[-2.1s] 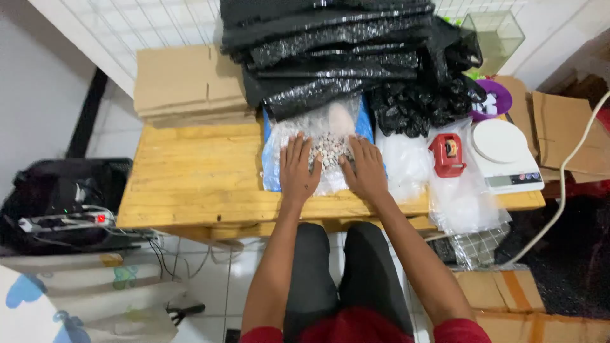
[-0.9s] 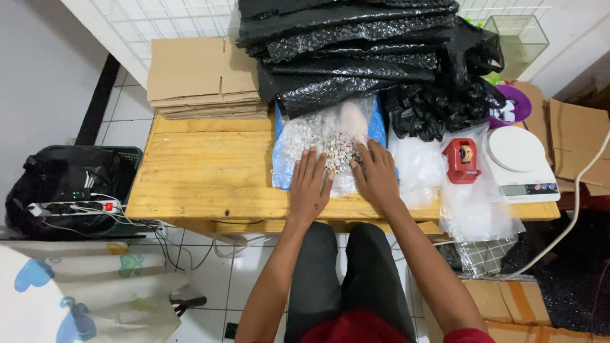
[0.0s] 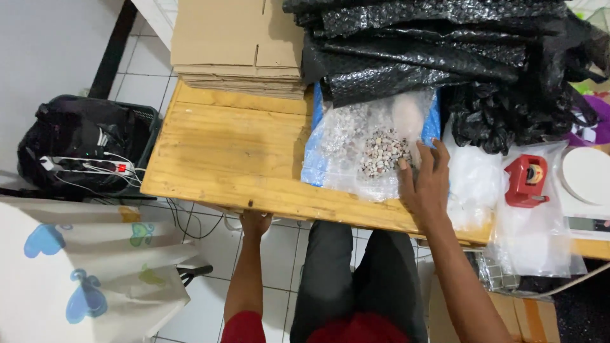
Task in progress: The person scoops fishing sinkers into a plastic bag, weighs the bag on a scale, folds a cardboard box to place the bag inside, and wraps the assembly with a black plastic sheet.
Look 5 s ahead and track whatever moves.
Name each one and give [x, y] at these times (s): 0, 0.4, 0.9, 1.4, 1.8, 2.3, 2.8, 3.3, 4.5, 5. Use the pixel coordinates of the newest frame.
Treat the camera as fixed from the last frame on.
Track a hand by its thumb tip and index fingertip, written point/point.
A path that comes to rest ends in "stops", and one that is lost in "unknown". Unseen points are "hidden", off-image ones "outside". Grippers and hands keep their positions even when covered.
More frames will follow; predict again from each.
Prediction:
red tape dispenser: [527, 181] [527, 181] [527, 181] [527, 181] [527, 181] [531, 177] [534, 172] [561, 168] [539, 184] [539, 184]
small clear plastic bag: hidden hidden hidden hidden hidden hidden hidden [540, 244] [421, 192] [418, 180]
left hand: [273, 212]/[264, 208] [272, 207]/[263, 199] [274, 203]/[265, 194] [277, 211]/[261, 202] [330, 250]/[324, 241] [489, 260]/[480, 250] [517, 232]/[520, 228] [519, 214]/[526, 211] [414, 188]/[410, 187] [391, 187]/[405, 191]
right hand: [402, 163]/[417, 145] [405, 161]/[421, 144] [402, 162]/[417, 145] [403, 162]/[419, 145] [411, 167]/[426, 146] [521, 179]/[539, 160] [515, 193]/[553, 161] [541, 173]/[585, 150] [444, 188]/[441, 177] [443, 183]/[438, 179]

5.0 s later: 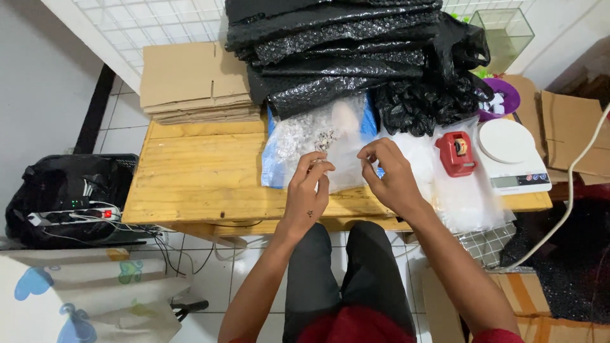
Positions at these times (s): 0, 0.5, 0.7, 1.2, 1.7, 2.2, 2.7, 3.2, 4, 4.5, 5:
small clear plastic bag: [343, 162] [347, 169] [342, 163] [331, 154] [334, 167] [339, 156] [309, 125] [296, 105] [298, 110] stops
pale pink plastic scoop: [345, 118] [345, 118] [345, 118] [345, 118] [345, 118] [345, 118] [345, 118] [345, 118] [349, 129] [366, 141] [370, 147]
left hand: [322, 171]/[333, 171] [334, 182]/[346, 174] [330, 178]/[332, 182] [337, 176]/[343, 166] [319, 176]/[324, 175] [312, 168]/[326, 151] [301, 149]/[295, 149] [311, 164]/[301, 142] [295, 158]/[294, 136] [297, 156]/[297, 138] [299, 156]/[300, 140]
right hand: [365, 162]/[358, 158] [364, 166]/[355, 166] [367, 170]/[355, 176] [365, 173]/[355, 167] [355, 166]/[358, 169] [355, 171]/[347, 166] [352, 176]/[340, 173] [352, 159]/[350, 148] [351, 138]/[349, 129] [368, 141]/[368, 133] [385, 138]/[385, 131]

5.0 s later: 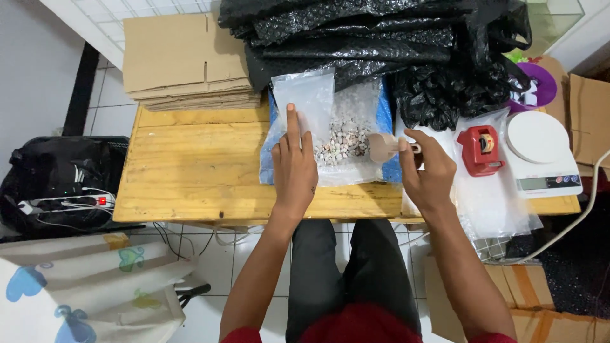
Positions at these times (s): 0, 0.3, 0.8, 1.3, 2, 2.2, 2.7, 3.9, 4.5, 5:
small clear plastic bag: [304, 105] [305, 112] [322, 138] [317, 157] [320, 153] [320, 150] [320, 139] [336, 143] [328, 145] [323, 136]
pale pink plastic scoop: [386, 147] [386, 149] [379, 143] [371, 145] [364, 144] [361, 144] [384, 140] [373, 117] [348, 130] [366, 151]
left hand: [304, 154]/[305, 137] [312, 151]/[305, 132] [313, 163]/[307, 131] [292, 157]/[306, 144] [318, 129]/[311, 133] [311, 129]/[308, 138] [308, 131]/[308, 115] [328, 130]/[328, 104] [309, 136]/[325, 118] [309, 138]/[314, 120]
right hand: [406, 140]/[407, 130] [409, 141]/[408, 136] [410, 136]/[399, 138] [404, 145]/[393, 144] [389, 143]/[383, 141] [388, 144]/[383, 144] [425, 147]/[412, 142] [429, 110]/[413, 111] [362, 135]/[352, 132] [381, 155]/[374, 145]

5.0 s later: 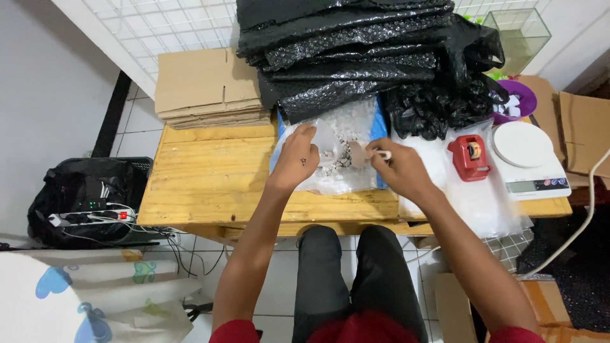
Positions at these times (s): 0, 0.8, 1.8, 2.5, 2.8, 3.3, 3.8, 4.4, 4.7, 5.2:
pale pink plastic scoop: [360, 153] [361, 148] [372, 127] [338, 121] [363, 141] [361, 148] [359, 144] [377, 142] [377, 124] [329, 136]
right hand: [373, 156]/[367, 148] [387, 148]/[378, 145] [416, 126]/[403, 124] [355, 132]/[345, 124] [383, 145]/[376, 139] [371, 151]/[365, 145] [382, 144]/[374, 141] [413, 142]/[403, 138] [421, 122]/[408, 118] [342, 139]/[331, 134]

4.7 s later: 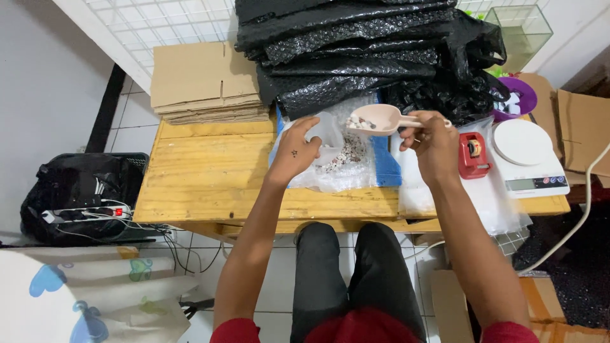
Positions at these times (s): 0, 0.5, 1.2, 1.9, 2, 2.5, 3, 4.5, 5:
pale pink plastic scoop: [378, 120] [331, 131] [367, 151] [369, 146] [372, 144] [373, 125] [397, 111] [369, 124] [361, 144]
right hand: [424, 118]/[410, 115] [345, 134]/[333, 130] [381, 147]/[375, 150] [401, 147]/[392, 144] [405, 145]/[396, 142] [417, 120]/[404, 118] [441, 108]/[428, 105] [394, 120]/[386, 119] [379, 143]/[372, 140]

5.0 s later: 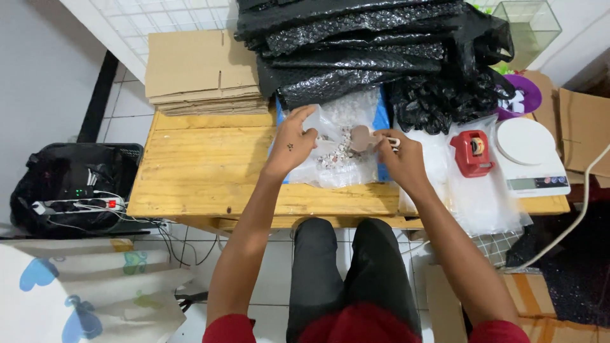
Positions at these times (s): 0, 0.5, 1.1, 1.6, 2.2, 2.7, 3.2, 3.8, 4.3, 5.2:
pale pink plastic scoop: [363, 139] [362, 139] [379, 134] [348, 118] [350, 95] [344, 92] [368, 112] [359, 139] [365, 140] [349, 116]
right hand: [382, 139]/[375, 135] [385, 138]/[377, 135] [417, 136]/[404, 131] [382, 113]/[371, 111] [359, 124]/[351, 117] [332, 132]/[333, 110] [373, 113]/[369, 111] [380, 141]/[374, 135] [393, 144]/[385, 140] [382, 112]/[373, 108]

